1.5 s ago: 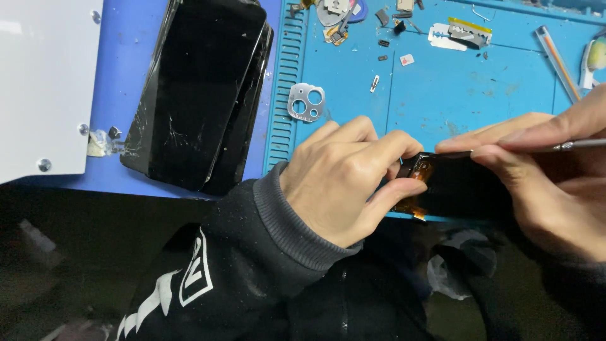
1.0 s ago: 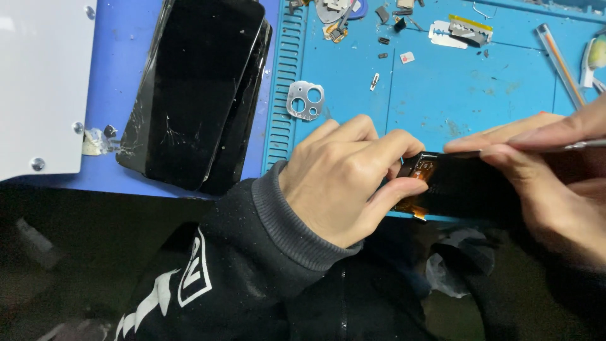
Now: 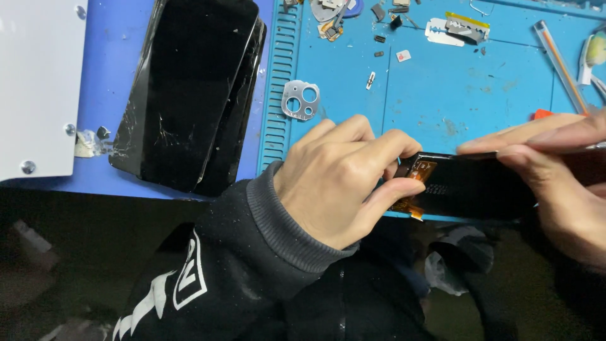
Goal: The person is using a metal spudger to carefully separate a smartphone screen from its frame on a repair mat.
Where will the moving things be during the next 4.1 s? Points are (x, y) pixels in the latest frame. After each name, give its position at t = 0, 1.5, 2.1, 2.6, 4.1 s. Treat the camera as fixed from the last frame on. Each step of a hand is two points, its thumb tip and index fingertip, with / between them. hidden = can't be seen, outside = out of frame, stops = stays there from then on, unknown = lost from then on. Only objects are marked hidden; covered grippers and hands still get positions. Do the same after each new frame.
smartphone screen with orange flex cable: (466, 187) (472, 147) (463, 176) (457, 184) (465, 195)
metal spudger: (566, 149) (572, 89) outside hidden (500, 136)
left hand: (417, 189)/(410, 159) (461, 106)/(459, 77) (460, 182)/(456, 149) (449, 188)/(448, 164) (458, 201)/(454, 191)
right hand: (500, 143)/(487, 151) (502, 143)/(494, 148) (589, 121)/(564, 130) (566, 119)/(548, 121) (497, 144)/(494, 134)

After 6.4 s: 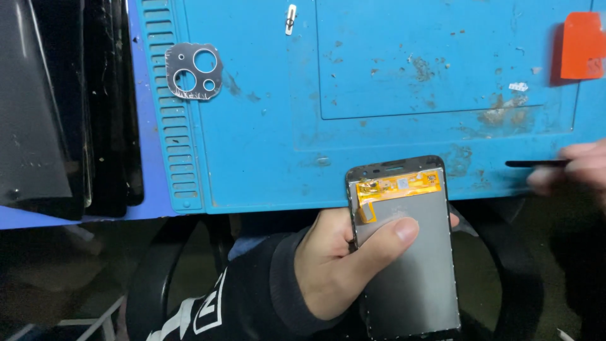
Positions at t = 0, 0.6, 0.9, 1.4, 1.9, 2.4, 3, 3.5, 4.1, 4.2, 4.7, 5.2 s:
smartphone screen with orange flex cable: (403, 251) (393, 255) (393, 254) (393, 256) (392, 252) (391, 252) (392, 250) (390, 250) (391, 252) (389, 252) (392, 252) (393, 243)
metal spudger: (587, 164) (559, 176) (551, 171) (550, 173) (543, 169) (541, 162) (548, 159) (545, 156) (553, 149) (544, 148) (542, 147) (562, 153)
left hand: (407, 224)/(436, 209) (395, 225)/(430, 203) (395, 225)/(426, 196) (397, 225)/(429, 204) (395, 224)/(426, 206) (395, 223)/(424, 194) (398, 226)/(423, 197) (397, 225)/(424, 194) (397, 226)/(423, 192) (397, 226)/(424, 193) (398, 226)/(427, 195) (401, 228)/(429, 204)
right hand: (567, 171)/(558, 190) (533, 168)/(513, 169) (518, 169)/(484, 160) (516, 171)/(504, 176) (509, 170)/(493, 175) (506, 159)/(488, 159) (511, 154)/(494, 158) (500, 156)/(488, 162) (508, 146)/(495, 159) (500, 144)/(494, 161) (499, 144)/(492, 152) (528, 149)/(501, 163)

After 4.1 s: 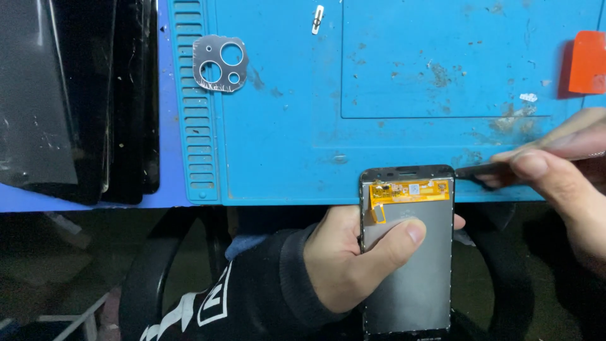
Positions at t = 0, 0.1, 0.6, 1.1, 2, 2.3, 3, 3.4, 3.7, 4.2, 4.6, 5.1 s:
metal spudger: (566, 158) (558, 156) (557, 155) (573, 162) (556, 162) (557, 163) (558, 162) (557, 160) (561, 159) (563, 158) (553, 155) (564, 155)
left hand: (415, 226)/(440, 195) (415, 226)/(440, 195) (415, 227)/(443, 197) (418, 229)/(444, 207) (420, 227)/(447, 202) (421, 225)/(448, 203) (423, 224)/(449, 198) (420, 224)/(445, 191) (420, 223)/(444, 194) (420, 222)/(446, 195) (419, 222)/(444, 191) (422, 222)/(448, 195)
right hand: (523, 153)/(508, 166) (515, 151)/(507, 167) (514, 151)/(506, 159) (540, 158)/(512, 171) (510, 159)/(505, 170) (512, 157)/(515, 166) (505, 155)/(497, 164) (506, 150)/(503, 161) (508, 148)/(499, 158) (511, 148)/(504, 162) (509, 147)/(503, 158) (518, 148)/(496, 157)

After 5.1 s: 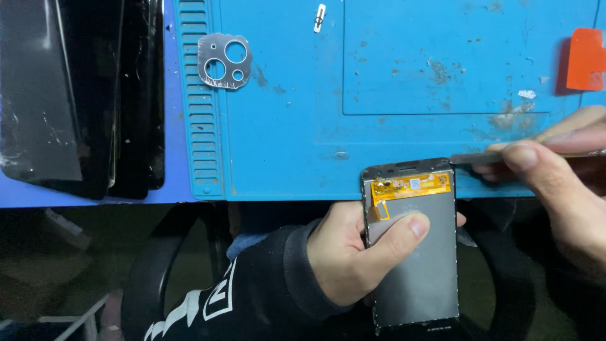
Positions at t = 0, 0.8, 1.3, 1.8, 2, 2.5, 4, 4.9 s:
metal spudger: (559, 155) (560, 162) (559, 156) (555, 155) (552, 154) (538, 154) (535, 156) (506, 213)
left hand: (421, 222)/(446, 195) (417, 223)/(442, 195) (416, 224)/(441, 197) (414, 224)/(440, 197) (416, 220)/(438, 197) (414, 219)/(439, 195) (412, 220)/(436, 193) (410, 220)/(426, 208)
right hand: (514, 149)/(493, 158) (514, 155)/(497, 167) (513, 150)/(495, 158) (519, 151)/(494, 158) (509, 143)/(496, 161) (495, 147)/(506, 147) (496, 153)/(512, 156) (508, 177)/(453, 141)

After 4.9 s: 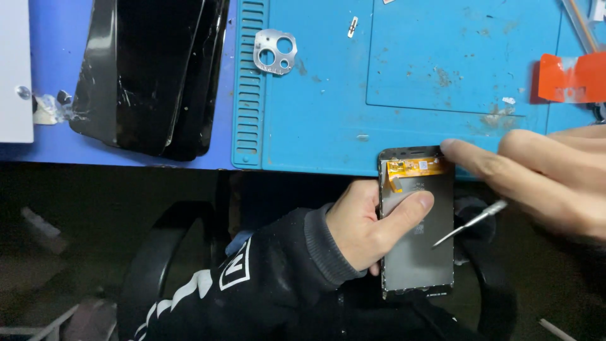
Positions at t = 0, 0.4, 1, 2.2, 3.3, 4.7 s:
smartphone screen with orange flex cable: (418, 223) (424, 234) (421, 231) (416, 229) (406, 223) (402, 222)
metal spudger: (502, 204) (467, 218) (455, 205) (545, 140) (501, 173) (470, 156)
left hand: (426, 201)/(436, 196) (429, 202)/(443, 211) (431, 199)/(447, 209) (424, 200)/(454, 200) (412, 200)/(438, 202) (410, 197)/(420, 200)
right hand: (502, 174)/(459, 143) (472, 180)/(433, 151) (477, 172)/(428, 147) (542, 131)/(522, 135) (479, 174)/(459, 167) (453, 154)/(461, 153)

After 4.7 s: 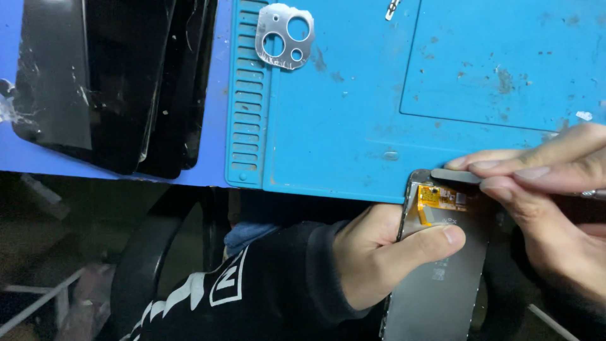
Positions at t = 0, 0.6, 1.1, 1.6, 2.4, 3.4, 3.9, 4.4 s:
smartphone screen with orange flex cable: (439, 265) (441, 266) (441, 265) (441, 266) (442, 265) (442, 262) (439, 257) (444, 242)
metal spudger: (544, 189) (545, 189) (542, 188) (542, 187) (540, 186) (543, 181) (564, 178) hidden
left hand: (456, 237)/(465, 237) (454, 236)/(466, 229) (454, 235)/(462, 238) (456, 236)/(474, 224) (455, 235)/(452, 244) (456, 234)/(468, 220) (453, 229)/(479, 216) (458, 233)/(429, 258)
right hand: (517, 180)/(533, 183) (514, 178)/(528, 176) (506, 176)/(517, 173) (504, 178)/(516, 173) (510, 178)/(525, 180) (503, 170)/(525, 168) (531, 166)/(516, 171) (584, 144)/(554, 126)

